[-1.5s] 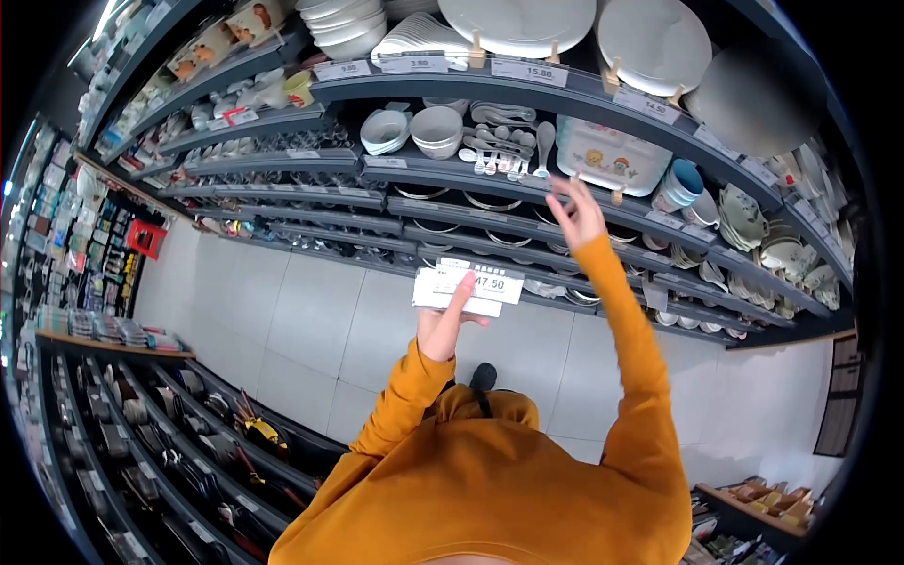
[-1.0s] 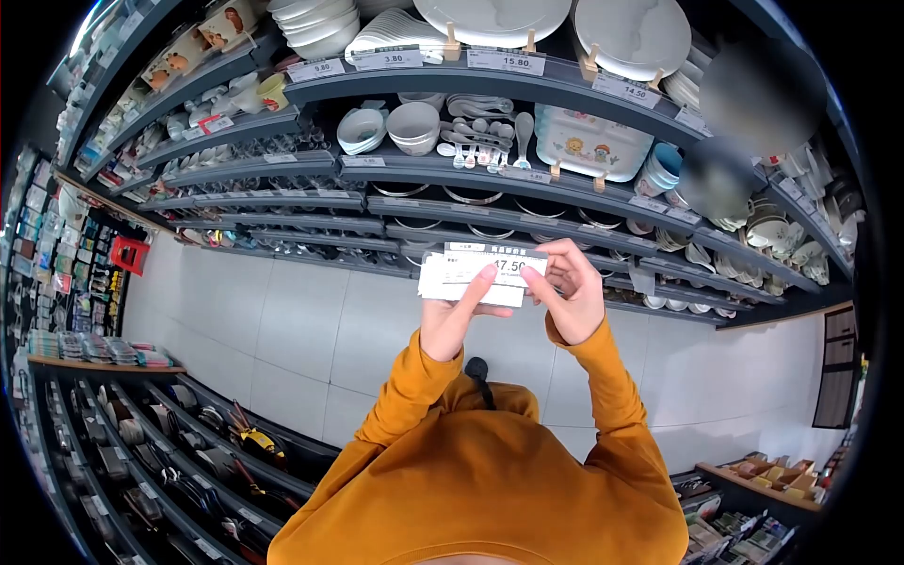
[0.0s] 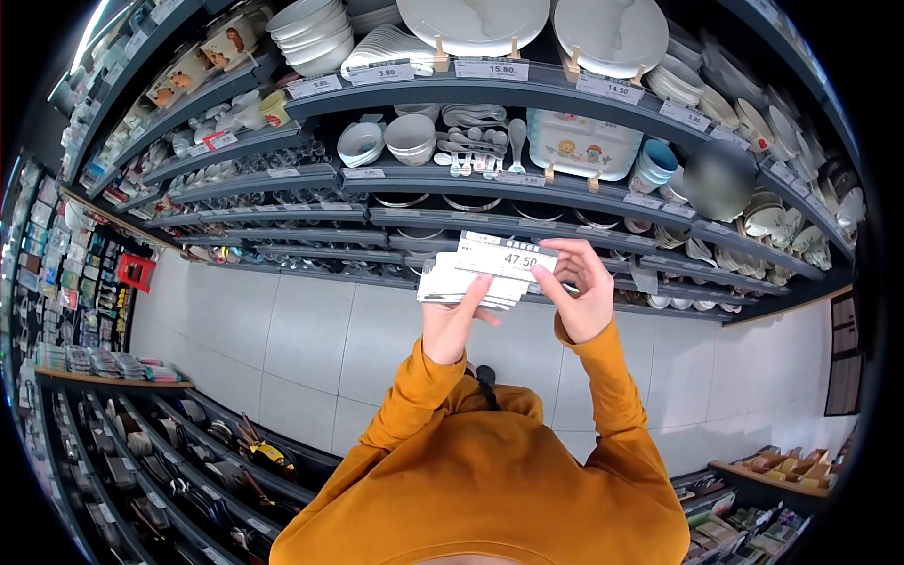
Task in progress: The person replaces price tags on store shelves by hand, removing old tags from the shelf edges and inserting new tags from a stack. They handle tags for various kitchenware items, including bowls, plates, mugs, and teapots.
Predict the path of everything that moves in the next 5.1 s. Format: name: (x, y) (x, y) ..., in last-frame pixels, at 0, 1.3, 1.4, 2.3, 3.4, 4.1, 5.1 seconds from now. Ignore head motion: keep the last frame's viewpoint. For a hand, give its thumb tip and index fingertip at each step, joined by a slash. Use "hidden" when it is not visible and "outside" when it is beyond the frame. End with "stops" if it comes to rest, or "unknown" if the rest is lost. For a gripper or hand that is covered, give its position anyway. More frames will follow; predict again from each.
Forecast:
stack of price tags: (463, 288) (411, 300) (399, 293) (317, 268) (379, 295) (422, 308) (425, 306)
47.50 price tag: (506, 257) hidden hidden hidden (464, 274) (497, 270) (493, 274)
24.80 price tag: (477, 278) (460, 295) (452, 304) (355, 310) (430, 281) (459, 271) hidden
18.80 price tag: hidden hidden hidden hidden (390, 305) (431, 316) (432, 316)
left hand: (484, 280)/(487, 261) (425, 282)/(438, 250) (425, 279)/(446, 254) (342, 261)/(374, 236) (392, 283)/(410, 275) (457, 295)/(453, 291) (453, 288)/(454, 297)
right hand: (536, 273)/(543, 245) (489, 351)/(474, 344) (464, 363)/(457, 357) (364, 365)/(350, 359) (487, 270)/(496, 248) (526, 265)/(538, 234) (543, 271)/(543, 251)

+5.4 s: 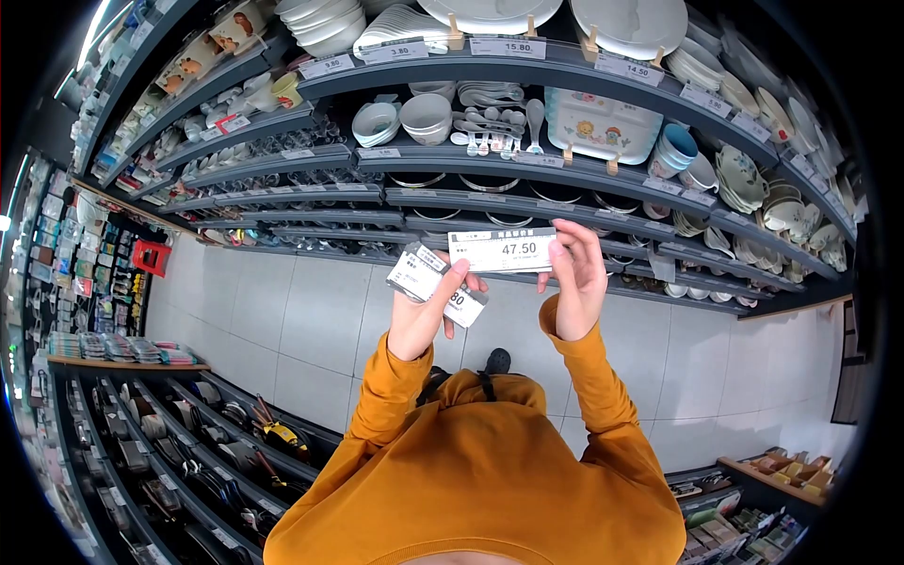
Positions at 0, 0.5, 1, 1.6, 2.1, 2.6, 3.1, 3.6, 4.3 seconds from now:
stack of price tags: (434, 281) (365, 287) (227, 336) (174, 342) (143, 288) (130, 256) (115, 251) stops
47.50 price tag: (503, 250) (427, 250) (238, 309) (176, 322) (143, 271) (110, 222) (92, 181) (94, 179) (97, 186)
24.80 price tag: hidden hidden hidden hidden (146, 274) (131, 248) (116, 243) stops
18.80 price tag: (441, 291) (372, 292) hidden hidden hidden hidden hidden hidden hidden
left hand: (461, 263)/(465, 271) (386, 267)/(395, 272) (229, 323)/(240, 316) (174, 332)/(179, 329) (143, 279)/(147, 277) (129, 250)/(133, 251) (114, 245)/(117, 246) stops
right hand: (553, 248)/(555, 223) (461, 250)/(468, 223) (244, 307)/(246, 291) (177, 315)/(181, 313) (141, 265)/(144, 265) (111, 221)/(111, 216) (92, 180)/(93, 177) stops

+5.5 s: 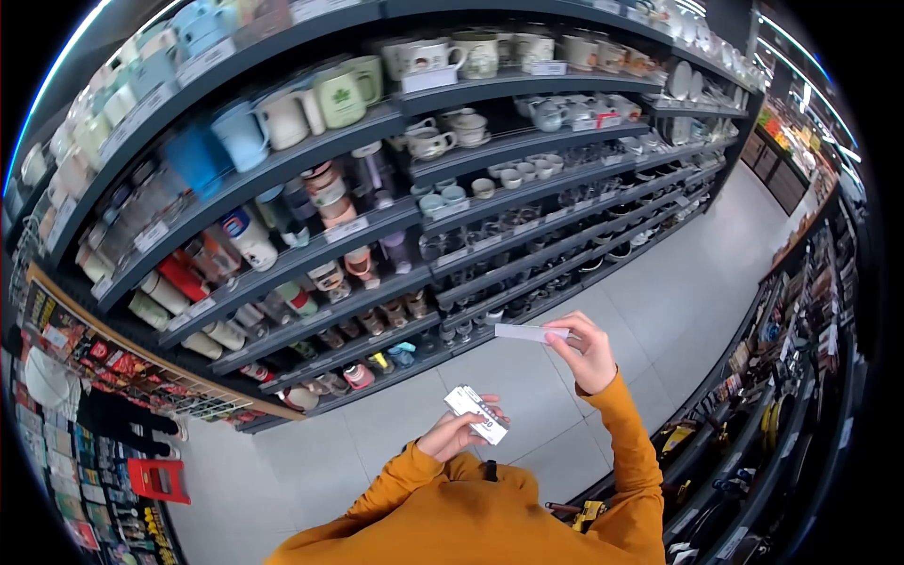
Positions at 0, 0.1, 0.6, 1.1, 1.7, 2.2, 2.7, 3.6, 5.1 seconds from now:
stack of price tags: (476, 414) (499, 404) (556, 311) (574, 262) (646, 263) (652, 268) (653, 269) (628, 277) (619, 275)
24.80 price tag: (533, 333) (546, 326) (593, 198) (607, 124) (662, 124) (667, 139) (663, 137) (508, 58) (506, 61)
18.80 price tag: (477, 415) (501, 405) (558, 312) (575, 262) (646, 263) (652, 268) (653, 268) (628, 276) (620, 275)
left hand: (483, 415)/(496, 399) (504, 408)/(517, 391) (564, 309)/(569, 301) (581, 257)/(579, 252) (651, 258)/(644, 255) (656, 263)/(650, 260) (657, 262)/(651, 260) (631, 270)/(622, 265) (623, 270)/(615, 265)
right hand: (552, 339)/(546, 327) (566, 331)/(561, 318) (614, 200)/(613, 192) (623, 141)/(624, 129) (671, 148)/(674, 132) (675, 157)/(682, 150) (668, 151)/(678, 139) (522, 51)/(514, 48) (519, 56)/(512, 55)

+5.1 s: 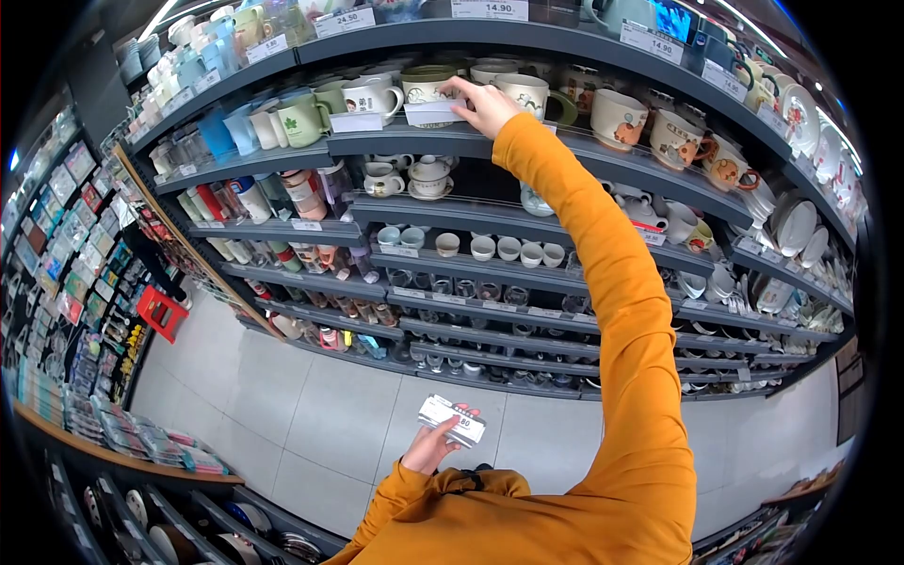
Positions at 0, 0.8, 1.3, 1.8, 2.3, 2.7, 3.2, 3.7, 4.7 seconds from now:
stack of price tags: (451, 420) (462, 421) (515, 434) (514, 442) (518, 439) (515, 434) (515, 432) (523, 431) (480, 404)
18.80 price tag: (452, 420) (468, 416) (566, 383) (621, 301) (623, 297) (612, 291) (604, 286) (586, 266) (548, 227)
torn 2.50 price tag: hidden hidden hidden hidden hidden hidden hidden (525, 434) (482, 407)
left hand: (455, 418)/(465, 407) (474, 415)/(474, 414) (528, 429)/(532, 427) (520, 446)/(529, 433) (523, 441)/(533, 431) (521, 437)/(530, 426) (522, 433)/(532, 423) (527, 431)/(538, 423) (483, 402)/(496, 398)
right hand: (456, 106)/(453, 104) (491, 429)/(501, 428) (591, 397)/(586, 402) (661, 332)/(660, 318) (665, 325)/(663, 314) (654, 316)/(653, 306) (647, 309)/(646, 300) unknown

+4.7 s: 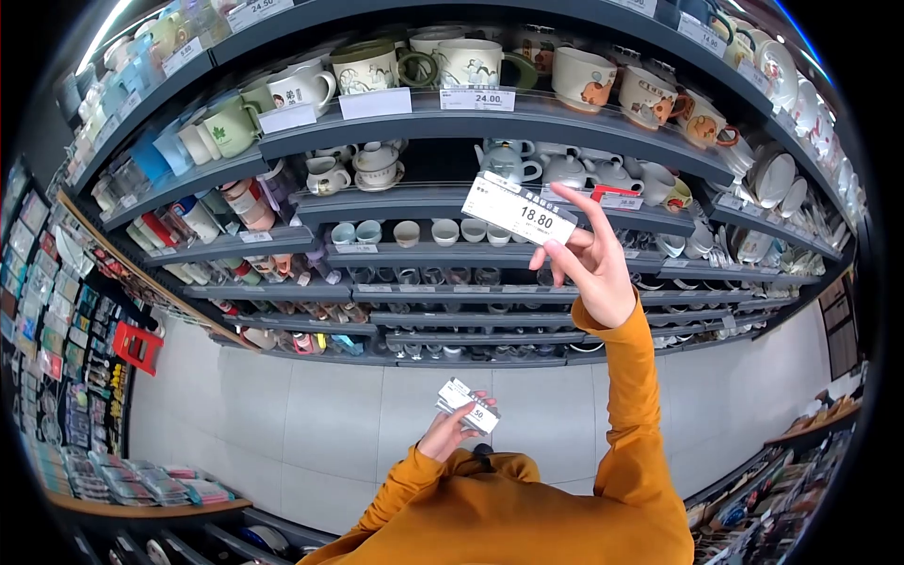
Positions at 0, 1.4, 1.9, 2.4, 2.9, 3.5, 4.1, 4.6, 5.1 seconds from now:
stack of price tags: (468, 405) (390, 361) (470, 369) (575, 383) (591, 385) (578, 398) (525, 440) (425, 501) (431, 511)
18.80 price tag: (518, 209) (404, 169) (620, 95) (612, 100) (601, 115) stops
torn 2.50 price tag: (470, 408) (384, 358) (476, 369) (591, 381) (607, 381) (593, 388) (548, 429) (535, 467) outside
left hand: (471, 404)/(483, 396) (393, 357)/(408, 352) (475, 367)/(486, 361) (581, 379)/(585, 370) (598, 386)/(596, 372) (589, 392)/(584, 388) (535, 442)/(536, 430) (427, 503)/(437, 492) (433, 513)/(446, 500)
right hand: (554, 243)/(552, 192) (422, 190)/(418, 149) (642, 109)/(643, 99) (644, 105)/(633, 104) (636, 116)/(628, 109) (604, 389)/(604, 388) (561, 430)/(562, 433) (557, 450)/(547, 433) (538, 528)/(538, 497)

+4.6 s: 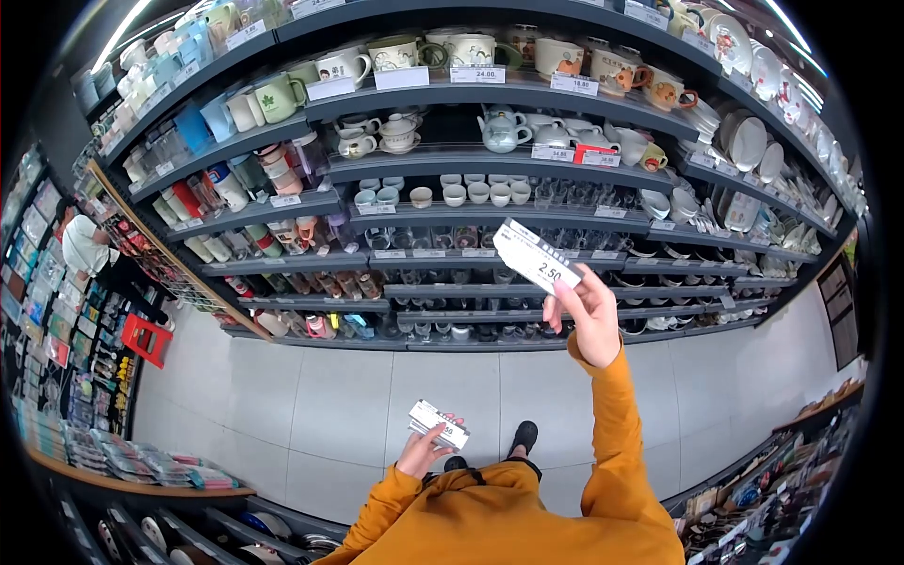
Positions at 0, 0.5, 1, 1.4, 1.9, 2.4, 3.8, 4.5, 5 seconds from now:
stack of price tags: (439, 425) (445, 431) (444, 441) (447, 433) (501, 384) (540, 353) (552, 331) (581, 332) (576, 343)
torn 2.50 price tag: (537, 257) (506, 286) (498, 316) (503, 326) (569, 212) (557, 189) (567, 197) (567, 197) hidden
24.50 price tag: (441, 424) (447, 430) (447, 440) (449, 432) (502, 381) (541, 351) (552, 329) (610, 265) (639, 183)
left hand: (442, 425)/(451, 417) (448, 430)/(461, 421) (448, 440)/(460, 431) (451, 432)/(461, 425) (506, 381)/(511, 375) (545, 350)/(544, 344) (560, 329)/(558, 324) (586, 327)/(585, 322) (579, 339)/(581, 332)
right hand: (558, 286)/(547, 276) (550, 302)/(543, 270) (539, 316)/(533, 308) (525, 327)/(530, 321) (581, 222)/(579, 212) (567, 193)/(566, 191) (569, 252)/(569, 258) (632, 275)/(626, 280) (663, 190)/(655, 181)

